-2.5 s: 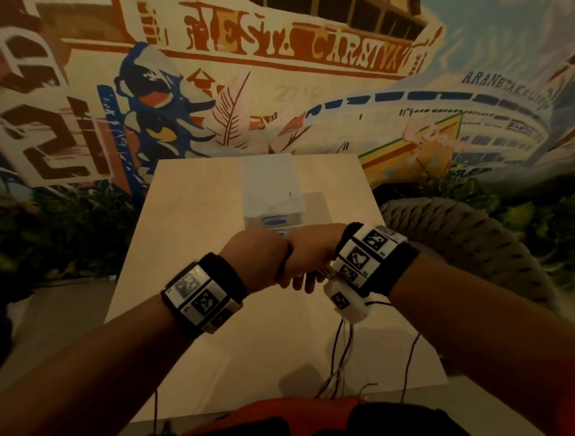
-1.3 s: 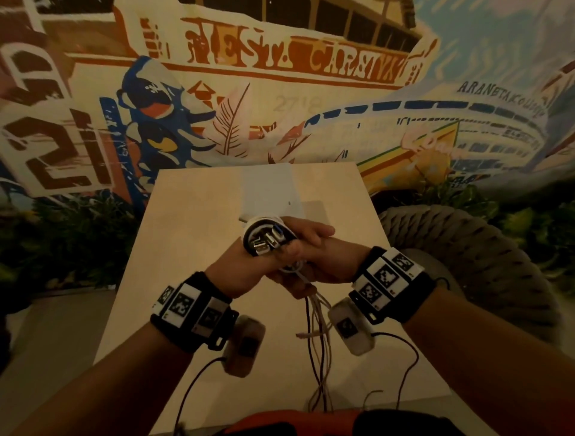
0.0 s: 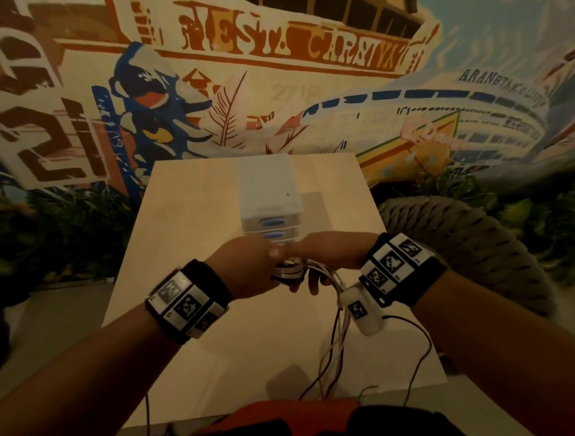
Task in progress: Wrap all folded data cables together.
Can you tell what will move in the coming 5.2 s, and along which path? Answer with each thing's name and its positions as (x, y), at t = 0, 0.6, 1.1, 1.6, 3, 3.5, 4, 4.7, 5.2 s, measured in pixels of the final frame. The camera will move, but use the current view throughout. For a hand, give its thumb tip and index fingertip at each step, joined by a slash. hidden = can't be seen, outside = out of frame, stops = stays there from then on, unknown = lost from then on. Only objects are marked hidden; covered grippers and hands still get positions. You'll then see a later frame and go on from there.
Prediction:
bundle of black and white data cables: (289, 270) (286, 267) (280, 233) (247, 218) (293, 258) (289, 244) (285, 230) (258, 218) (290, 253)
left hand: (286, 272)/(287, 262) (290, 273)/(281, 265) (316, 230)/(326, 233) (269, 196)/(273, 223) (294, 261)/(291, 264) (295, 266)/(303, 200) (318, 238)/(328, 224) (286, 213)/(277, 228) (295, 254)/(291, 244)
right hand: (272, 256)/(287, 284) (283, 282)/(293, 285) (272, 260)/(283, 273) (285, 256)/(296, 274) (281, 289)/(283, 282) (297, 260)/(305, 264) (283, 264)/(278, 263) (294, 253)/(300, 273) (299, 205)/(292, 267)

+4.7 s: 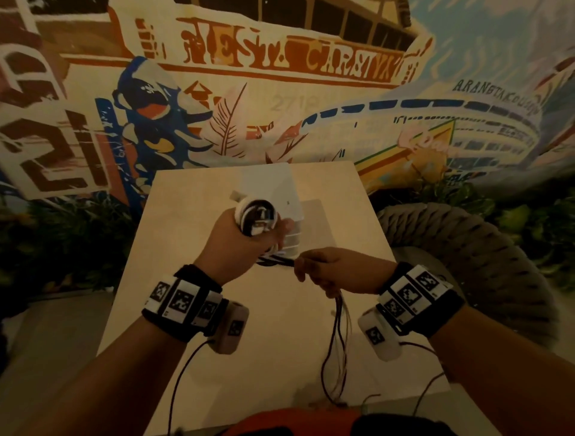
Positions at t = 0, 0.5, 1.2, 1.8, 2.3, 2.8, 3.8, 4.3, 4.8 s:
bundle of black and white data cables: (261, 227) (291, 261) (305, 276) (298, 269) (310, 238) (294, 229) (315, 256) (323, 255) (320, 255)
left hand: (287, 222)/(279, 236) (297, 261)/(293, 252) (298, 262)/(301, 259) (295, 267)/(285, 273) (310, 262)/(301, 221) (317, 236)/(325, 232) (317, 268)/(315, 251) (321, 262)/(318, 242) (315, 257)/(308, 250)
right hand: (296, 260)/(302, 280) (300, 213)/(293, 274) (284, 275)/(290, 283) (294, 288)/(300, 289) (317, 266)/(324, 271) (293, 275)/(286, 263) (323, 205)/(310, 266) (300, 259)/(312, 269) (313, 274)/(309, 216)

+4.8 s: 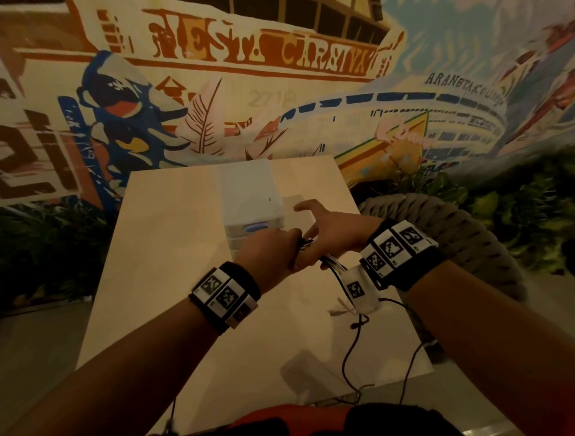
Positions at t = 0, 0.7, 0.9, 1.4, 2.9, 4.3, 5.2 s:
bundle of black and white data cables: (304, 250) (299, 257) (293, 253) (288, 237) (297, 247) (303, 274) (305, 250)
left hand: (299, 253)/(292, 246) (301, 266)/(296, 257) (300, 271)/(292, 233) (297, 263)/(301, 246) (308, 265)/(304, 254) (305, 280)/(306, 239) (289, 253)/(294, 250)
right hand: (297, 269)/(291, 211) (295, 270)/(301, 272) (301, 264)/(306, 268) (294, 251)/(288, 256) (296, 268)/(290, 283) (305, 298)/(311, 296) (304, 271)/(300, 265)

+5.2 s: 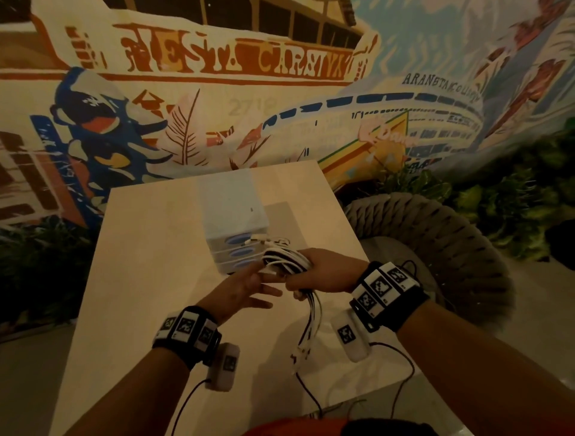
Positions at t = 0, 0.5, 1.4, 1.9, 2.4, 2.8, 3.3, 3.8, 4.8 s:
bundle of black and white data cables: (286, 262) (268, 254) (277, 262) (283, 287) (298, 294) (279, 296) (285, 290) (288, 249) (246, 237)
left hand: (269, 266)/(276, 260) (292, 255)/(293, 249) (291, 278)/(282, 268) (280, 293)/(278, 280) (277, 295)/(276, 288) (281, 304)/(282, 275) (279, 301)/(277, 287) (280, 293)/(273, 242) (270, 242)/(270, 250)
right hand: (286, 282)/(282, 277) (266, 289)/(255, 277) (278, 278)/(283, 298) (288, 290)/(286, 300) (279, 299)/(278, 310) (276, 310)/(281, 313) (275, 318)/(281, 317) (288, 274)/(283, 275) (273, 296)/(281, 316)

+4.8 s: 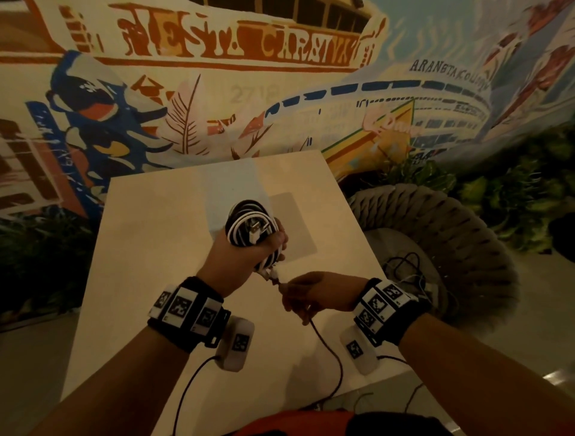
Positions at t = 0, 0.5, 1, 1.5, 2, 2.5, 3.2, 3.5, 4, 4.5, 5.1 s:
bundle of black and white data cables: (252, 229) (294, 269) (299, 289) (288, 284) (282, 256) (267, 243) (274, 250) (285, 266) (280, 273) (282, 274) (281, 241)
left hand: (277, 234)/(277, 242) (294, 271)/(289, 266) (285, 282)/(281, 280) (288, 286)/(287, 260) (285, 274)/(282, 238) (298, 257)/(299, 239) (281, 268)/(277, 255) (273, 277)/(277, 265) (279, 285)/(273, 279) (278, 289)/(280, 268) (280, 277)/(278, 239)
right hand: (280, 289)/(287, 309) (294, 231)/(282, 278) (282, 303)/(282, 297) (285, 304)/(295, 302) (293, 287)/(289, 277) (270, 286)/(268, 284) (293, 221)/(280, 275) (271, 233)/(276, 278) (274, 297)/(285, 296) (282, 293)/(290, 295) (282, 269)/(278, 266)

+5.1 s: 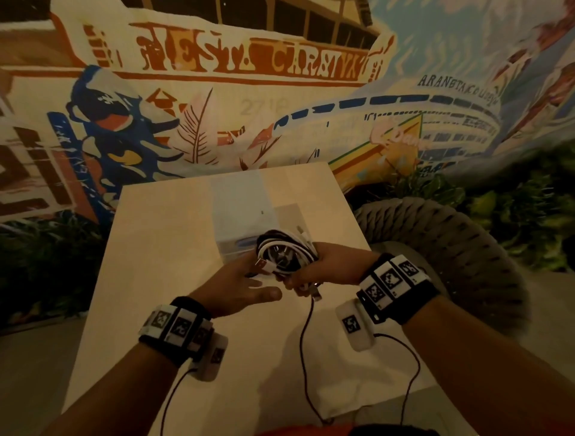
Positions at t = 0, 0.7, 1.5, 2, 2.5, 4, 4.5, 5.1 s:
bundle of black and white data cables: (286, 255) (268, 260) (283, 278) (292, 306) (285, 311) (273, 272) (291, 301) (285, 309)
left hand: (284, 292)/(283, 253) (294, 263)/(299, 246) (285, 284)/(282, 278) (278, 303)/(279, 304) (281, 320)/(271, 320) (280, 289)/(277, 277) (281, 310)/(276, 302) (296, 345)/(294, 295)
right hand: (287, 283)/(282, 280) (275, 308)/(260, 295) (290, 264)/(283, 292) (280, 298)/(284, 288) (281, 336)/(295, 328) (296, 278)/(289, 297) (280, 311)/(290, 318) (287, 327)/(293, 325)

